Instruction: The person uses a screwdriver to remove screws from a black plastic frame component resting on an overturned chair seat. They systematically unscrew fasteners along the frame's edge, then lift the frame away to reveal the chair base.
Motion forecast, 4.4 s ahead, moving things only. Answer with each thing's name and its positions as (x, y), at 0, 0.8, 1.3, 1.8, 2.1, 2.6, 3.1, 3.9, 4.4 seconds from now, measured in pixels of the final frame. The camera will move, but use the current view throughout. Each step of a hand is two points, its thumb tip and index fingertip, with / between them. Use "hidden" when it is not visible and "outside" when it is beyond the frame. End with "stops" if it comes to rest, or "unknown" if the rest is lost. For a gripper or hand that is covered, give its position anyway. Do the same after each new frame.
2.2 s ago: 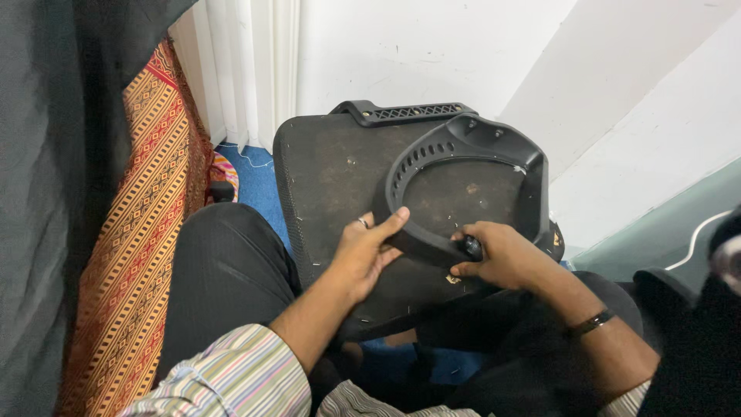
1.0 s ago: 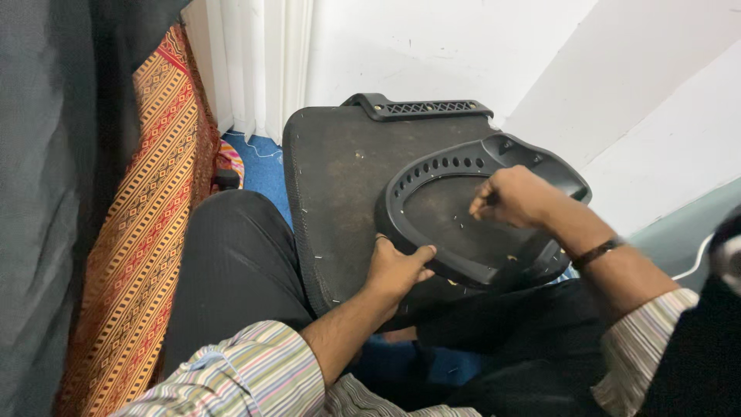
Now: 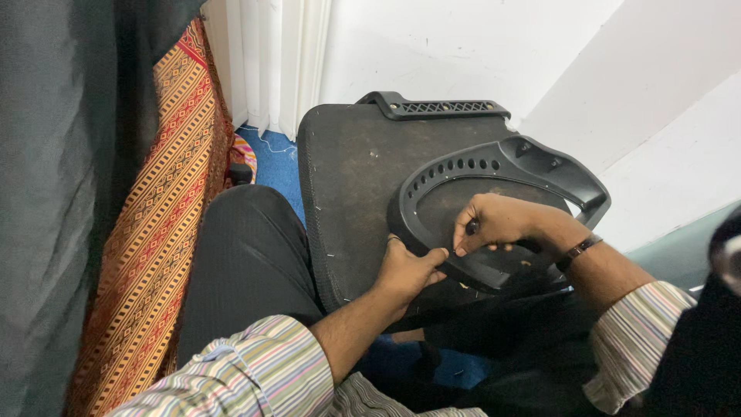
black-handled screwdriver: (504, 236) (517, 230) (558, 181) (557, 208) (541, 213) (538, 212) (526, 209) (523, 208) (517, 209)
left hand: (444, 251)/(395, 247) (450, 256)/(397, 241) (447, 239)/(436, 239) (443, 244)/(423, 244) (446, 243)/(427, 245) (449, 251)/(406, 245) (441, 243)/(427, 257) (439, 239)/(432, 249) (444, 247)/(440, 249)
right hand: (463, 255)/(461, 254) (472, 232)/(459, 225) (564, 156)/(594, 121) (562, 204)/(627, 157) (544, 211)/(607, 163) (535, 207)/(580, 167) (540, 197)/(556, 194) (527, 206)/(529, 182) (526, 191)/(545, 184)

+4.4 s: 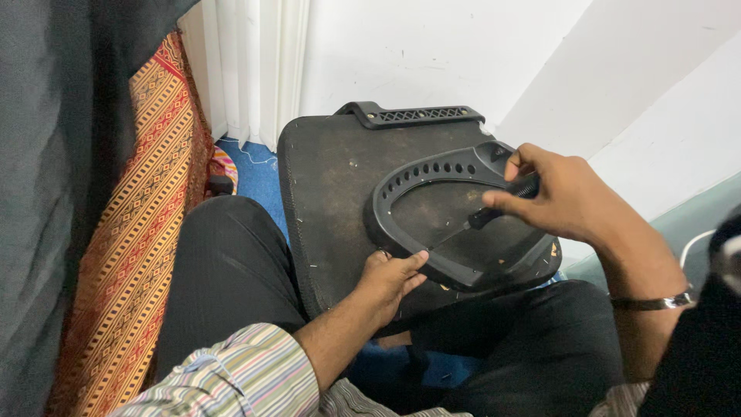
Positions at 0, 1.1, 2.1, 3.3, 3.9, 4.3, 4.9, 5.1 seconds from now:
black-handled screwdriver: (486, 214) (482, 206) (474, 210) (478, 203) (470, 206) (465, 204) (470, 205) (483, 199)
left hand: (421, 253)/(418, 255) (417, 253)/(384, 256) (420, 257)/(407, 261) (420, 258)/(408, 262) (420, 258)/(400, 265) (421, 258)/(403, 262) stops
right hand: (494, 197)/(511, 189) (481, 195)/(483, 179) (468, 195)/(490, 195) (484, 185)/(502, 162) (481, 206)/(487, 158) (462, 200)/(493, 152) (470, 194)/(503, 166) (492, 178)/(515, 150)

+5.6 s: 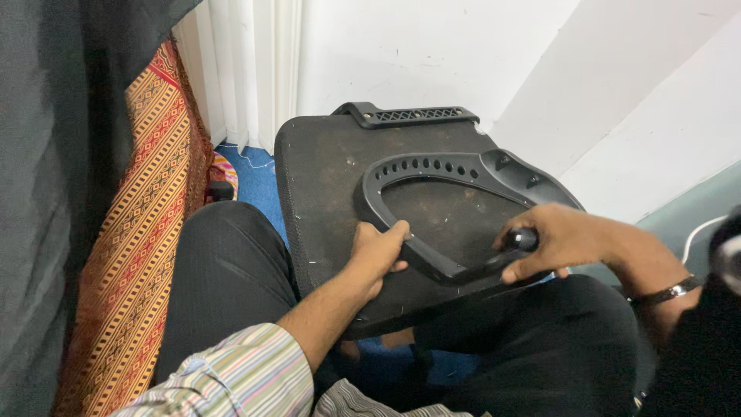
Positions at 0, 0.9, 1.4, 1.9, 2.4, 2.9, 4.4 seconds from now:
black-handled screwdriver: (523, 240) (501, 261) (504, 262) (470, 207) (457, 212) (459, 235) (505, 211)
small silver screw: (446, 226) (446, 226) (446, 226) (446, 226) (439, 232) (441, 260) (439, 258)
left hand: (407, 231)/(404, 241) (427, 256)/(410, 250) (432, 259)/(416, 267) (431, 253)/(422, 255) (429, 256)/(415, 263) (429, 256)/(414, 260) (424, 255)/(407, 259)
right hand: (502, 279)/(497, 253) (480, 277)/(492, 256) (472, 279)/(479, 255) (455, 220)/(450, 216) (443, 231)/(442, 226) (448, 261)/(445, 259) (513, 208)/(562, 160)

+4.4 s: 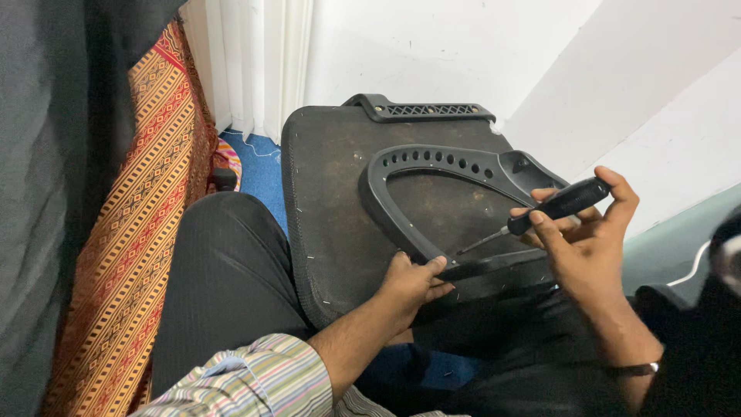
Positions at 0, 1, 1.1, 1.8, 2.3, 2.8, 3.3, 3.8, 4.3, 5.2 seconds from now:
black-handled screwdriver: (529, 219) (525, 226) (522, 224) (518, 215) (518, 220) (514, 216) (510, 218) (502, 215) (500, 217) (499, 204)
left hand: (438, 259)/(419, 260) (438, 261)/(408, 258) (437, 262)/(406, 259) (440, 257)/(416, 254) (439, 259)/(418, 259) (441, 258)/(412, 257) (444, 266)/(433, 258) (437, 277)/(417, 265) (434, 278)/(408, 264) (438, 258)/(413, 259)
right hand: (538, 217)/(595, 169) (528, 224)/(576, 190) (526, 226)/(559, 191) (527, 218)/(535, 200) (522, 212)/(529, 197) (521, 203)/(541, 182) (528, 204)/(540, 199) (522, 203)/(538, 188) (500, 208)/(514, 200) (509, 186)/(501, 157)

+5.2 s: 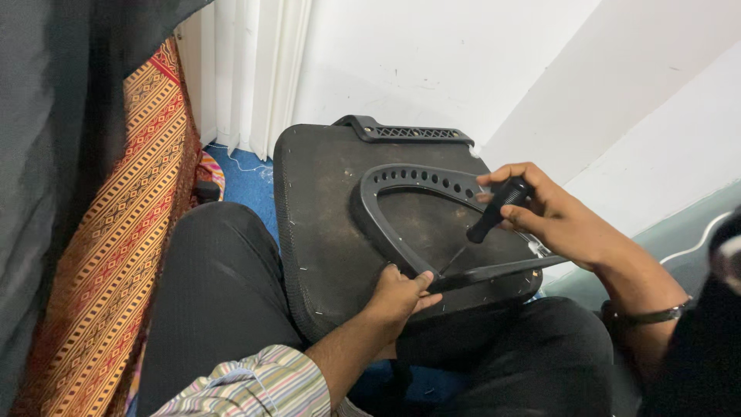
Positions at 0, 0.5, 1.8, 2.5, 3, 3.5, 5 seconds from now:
black plastic armrest frame: (455, 224) (449, 224) (456, 221) (475, 214) (562, 225) (594, 207) (500, 277)
black-handled screwdriver: (484, 224) (481, 230) (509, 239) (601, 267) (683, 180) outside (568, 244)
black chair seat: (402, 229) (402, 229) (402, 229) (402, 229) (402, 229) (402, 229) (410, 193)
left hand: (425, 273)/(400, 274) (427, 273)/(405, 271) (427, 262)/(408, 268) (471, 225)/(465, 249) (355, 267)/(309, 231) (406, 220)/(396, 199) (325, 209)/(315, 201)
right hand: (493, 207)/(486, 180) (484, 199)/(511, 213) (526, 234)/(541, 221) (541, 265)/(557, 219) (629, 209)/(662, 167) (684, 194)/(729, 159) (467, 269)/(485, 236)

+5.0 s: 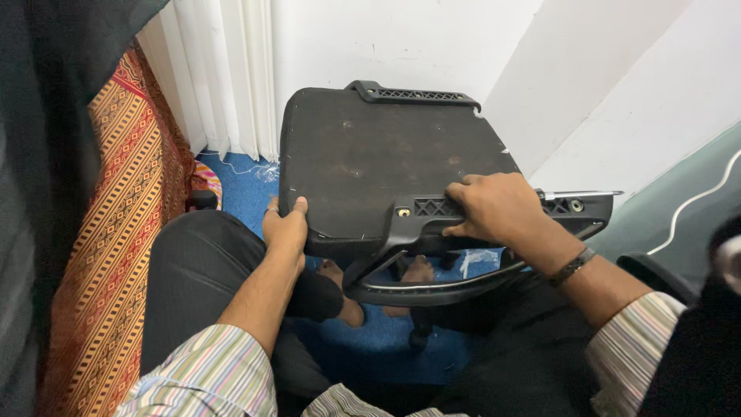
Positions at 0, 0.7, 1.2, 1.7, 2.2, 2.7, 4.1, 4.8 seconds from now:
black plastic armrest frame: (480, 240) (471, 276) (452, 245) (469, 274) (467, 273) (462, 254) (468, 266) (471, 270)
black-handled screwdriver: (544, 196) (581, 242) (591, 226) (615, 236) (639, 238) (544, 218) (604, 256) (597, 255)
black chair seat: (394, 170) (406, 186) (397, 180) (399, 178) (396, 182) (404, 183) (401, 194) (402, 197)
left hand: (302, 198)/(292, 192) (313, 202)/(297, 196) (306, 203)/(282, 188) (309, 199)/(293, 183) (305, 201)/(288, 183) (310, 215)/(278, 198) (321, 211)/(276, 221) (324, 217)/(272, 195)
right hand: (447, 236)/(461, 200) (473, 268)/(480, 229) (502, 237)/(512, 201) (521, 249)/(527, 214) (522, 254)/(536, 217) (462, 254)/(453, 213) (540, 225)/(551, 243) (544, 264)/(535, 202)

